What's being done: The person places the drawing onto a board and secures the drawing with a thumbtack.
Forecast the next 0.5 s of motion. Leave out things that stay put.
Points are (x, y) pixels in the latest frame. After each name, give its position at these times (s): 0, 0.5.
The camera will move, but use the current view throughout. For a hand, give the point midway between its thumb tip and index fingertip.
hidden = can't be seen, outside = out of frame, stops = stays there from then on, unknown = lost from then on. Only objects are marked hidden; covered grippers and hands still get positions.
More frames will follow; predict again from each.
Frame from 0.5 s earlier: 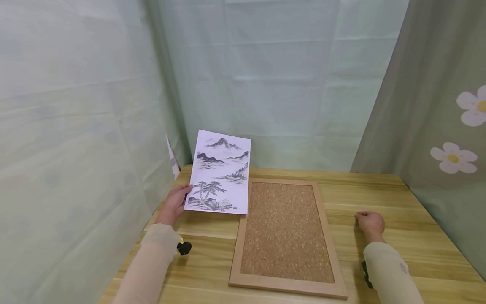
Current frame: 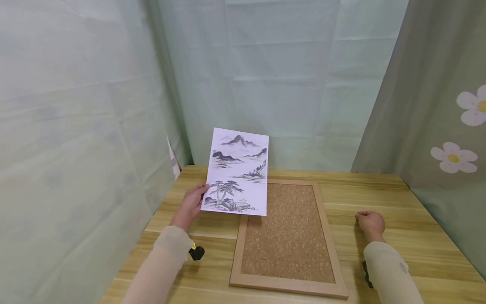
right hand: (352, 215) (327, 204)

